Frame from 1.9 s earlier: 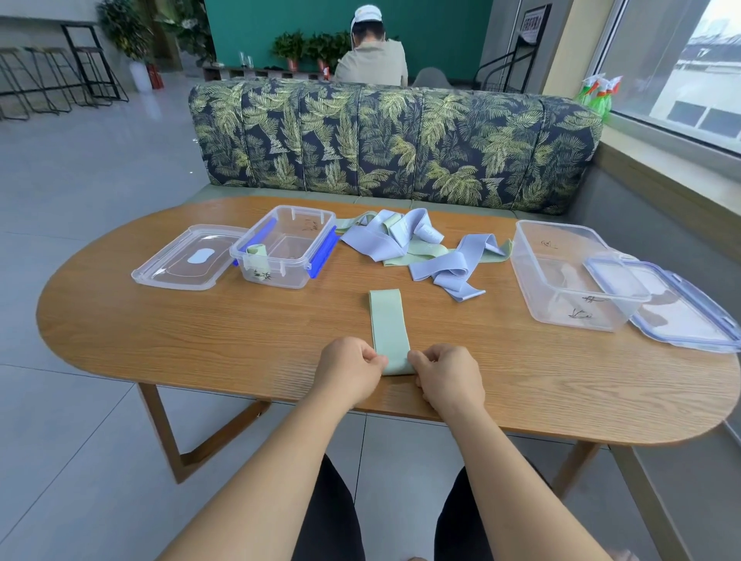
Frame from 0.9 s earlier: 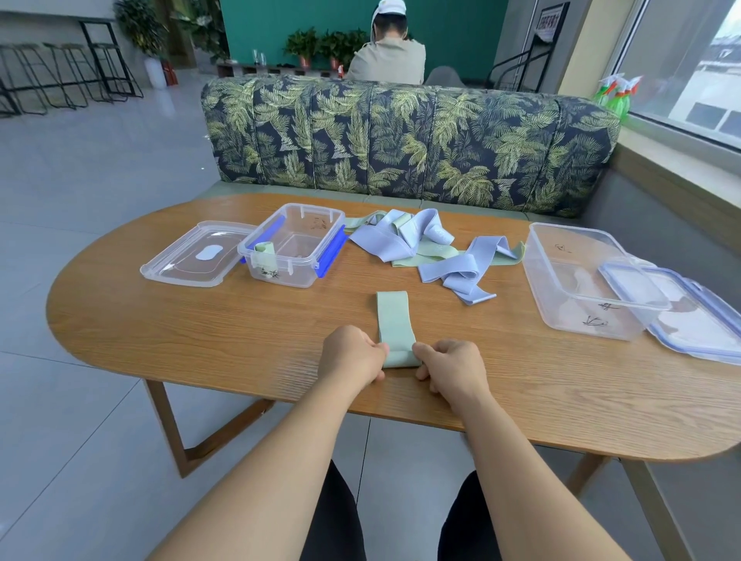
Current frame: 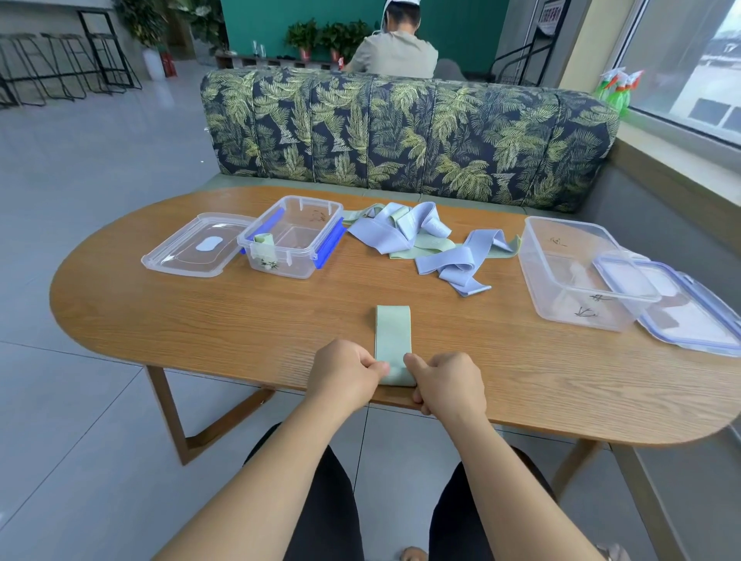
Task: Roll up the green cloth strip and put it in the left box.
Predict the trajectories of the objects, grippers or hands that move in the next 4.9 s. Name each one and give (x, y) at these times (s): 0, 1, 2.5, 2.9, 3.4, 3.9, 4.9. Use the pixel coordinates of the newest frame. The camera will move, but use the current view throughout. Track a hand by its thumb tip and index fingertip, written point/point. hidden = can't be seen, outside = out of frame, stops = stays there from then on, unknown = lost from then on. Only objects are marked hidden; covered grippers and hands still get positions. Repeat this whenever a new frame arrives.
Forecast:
green cloth strip: (394, 346) (392, 339) (390, 327) (389, 322) (390, 318) (389, 313) (387, 305)
left hand: (385, 361)/(379, 373) (381, 349)/(385, 352) (372, 328)/(376, 335) (373, 315)/(374, 327) (378, 322)/(376, 331) (388, 321)/(376, 301) (391, 305)/(386, 301)
right hand: (413, 355)/(419, 385) (415, 355)/(416, 371) (406, 321)/(411, 344) (404, 323)/(410, 337) (403, 313)/(410, 331) (402, 306)/(408, 320) (402, 294)/(404, 291)

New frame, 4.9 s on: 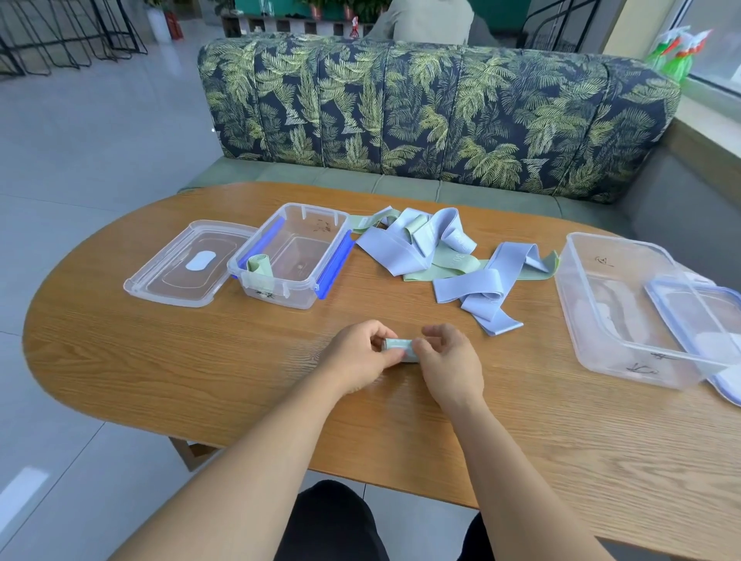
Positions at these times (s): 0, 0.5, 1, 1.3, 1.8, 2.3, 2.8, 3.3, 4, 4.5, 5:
green cloth strip: (399, 349) (375, 331) (360, 339) (353, 333) (318, 309) (274, 262) (277, 256) (278, 274) (259, 265) (254, 269) (254, 271)
left hand: (405, 352)/(398, 344) (385, 336)/(368, 303) (381, 349)/(366, 295) (373, 348)/(357, 283) (340, 324)/(341, 305) (274, 271)/(268, 250) (274, 255)/(255, 265) (246, 264)/(250, 256) (256, 267)/(254, 263) (247, 267)/(254, 255) (255, 269)/(250, 237)
right hand: (417, 337)/(420, 330) (395, 332)/(389, 317) (370, 338)/(359, 322) (351, 334)/(353, 337) (328, 292)/(326, 302) (296, 250)/(296, 257) (292, 249)/(293, 247) (288, 265)/(279, 262) (269, 273)/(250, 261) (266, 278)/(245, 255) (265, 279)/(244, 259)

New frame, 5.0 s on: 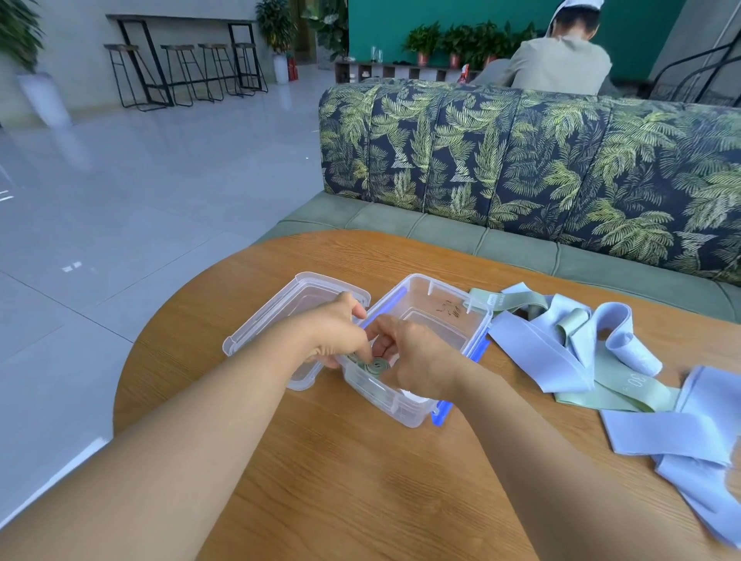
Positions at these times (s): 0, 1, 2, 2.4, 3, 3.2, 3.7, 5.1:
green cloth strip: (574, 323) (574, 323) (574, 323) (574, 323) (574, 323) (574, 323) (574, 323) outside
left hand: (372, 358)/(369, 313) (368, 357)/(362, 311) (370, 344)/(376, 334) (374, 348)/(372, 327) (366, 278)/(363, 270) (414, 291)/(415, 285) (565, 476)/(537, 392) (592, 527)/(558, 434)
right hand: (382, 374)/(360, 342) (389, 351)/(371, 341) (382, 357)/(373, 345) (379, 358)/(382, 363) (412, 316)/(402, 328) (453, 324)/(444, 338) (643, 436)/(635, 456) outside

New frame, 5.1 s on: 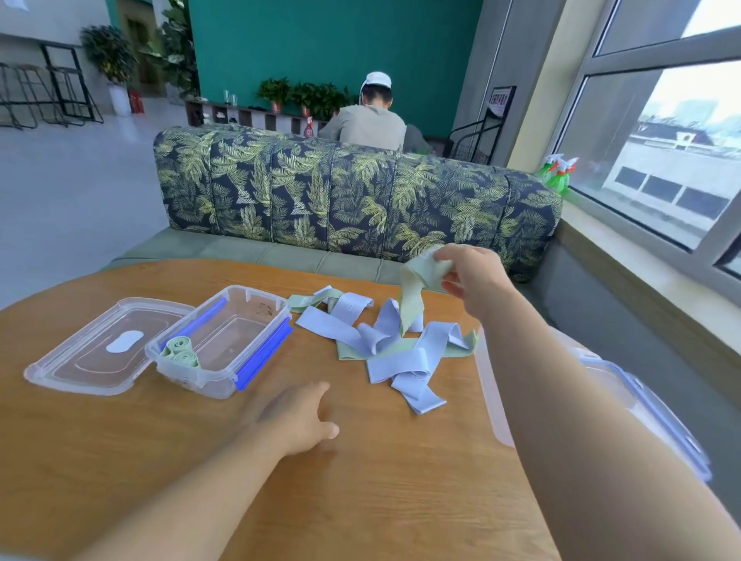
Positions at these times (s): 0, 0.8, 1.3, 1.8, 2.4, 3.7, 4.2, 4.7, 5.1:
green cloth strip: (417, 283) (356, 427) (354, 402) (353, 411) (357, 443) (358, 453) (359, 451) stops
left hand: (339, 424)/(328, 376) (381, 448)/(383, 446) (333, 440)/(325, 419) (330, 485)/(328, 452) (332, 512)/(336, 483) (350, 518)/(345, 528) (351, 547)/(350, 544) (359, 526)/(357, 522) (359, 521)/(354, 527)
right hand: (433, 258)/(438, 255) (397, 313)/(389, 295) (382, 328)/(389, 323) (364, 461)/(361, 460) (370, 524)/(368, 511) (367, 538)/(381, 550) (367, 538)/(384, 541) (367, 550)/(366, 544) (368, 538)/(367, 537)

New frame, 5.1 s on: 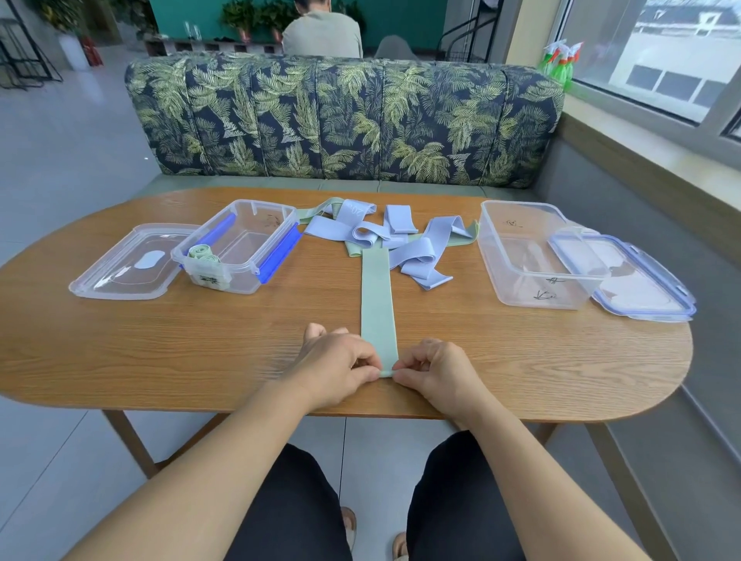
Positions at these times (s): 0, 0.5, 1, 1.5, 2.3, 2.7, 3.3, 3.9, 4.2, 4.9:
green cloth strip: (379, 310) (377, 310) (377, 310) (377, 309) (383, 327) (384, 325) (383, 322) (383, 332) (384, 331) (382, 326)
left hand: (384, 360)/(380, 367) (383, 358)/(375, 363) (382, 352)/(377, 360) (376, 366)/(377, 362) (379, 368)/(384, 373) (385, 374)/(391, 373) (379, 367)/(386, 354) (382, 377)/(388, 375) (380, 372)/(386, 367) (378, 362)/(380, 361)
right hand: (393, 374)/(392, 373) (392, 372)/(401, 374) (393, 370)/(389, 364) (392, 371)/(389, 362) (396, 379)/(395, 377) (397, 381)/(396, 376) (399, 365)/(398, 368) (402, 379)/(405, 385) (399, 379)/(400, 378) (402, 367)/(405, 375)

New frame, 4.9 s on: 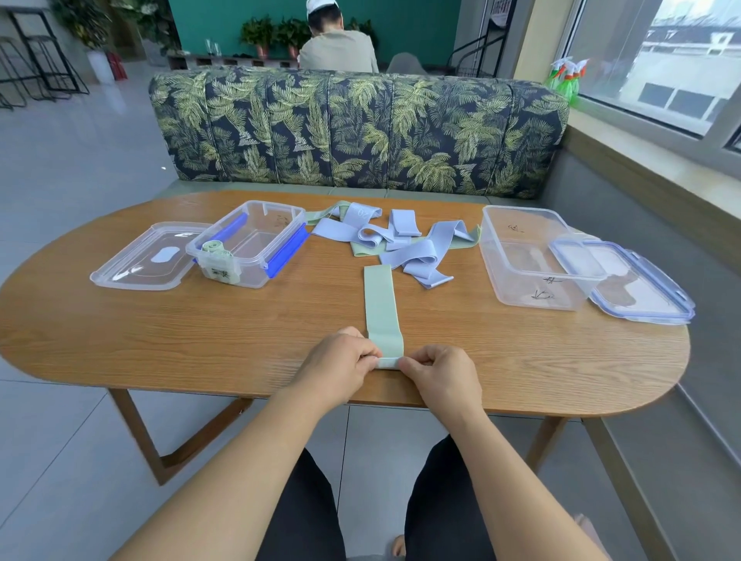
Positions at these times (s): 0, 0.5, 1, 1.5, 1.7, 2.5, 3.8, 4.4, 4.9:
left hand: (377, 352)/(380, 353) (371, 351)/(368, 349) (370, 362)/(369, 368) (373, 355)/(369, 362) (370, 351)/(365, 358) (372, 339)/(367, 352) (372, 335)/(373, 339) (376, 323)/(370, 331) (375, 326)/(375, 332)
right hand: (400, 357)/(403, 366) (402, 351)/(409, 369) (401, 364)/(409, 383) (400, 361)/(409, 378) (402, 361)/(407, 375) (402, 348)/(409, 364) (402, 331)/(406, 353) (401, 333)/(405, 349) (398, 325)/(401, 323)

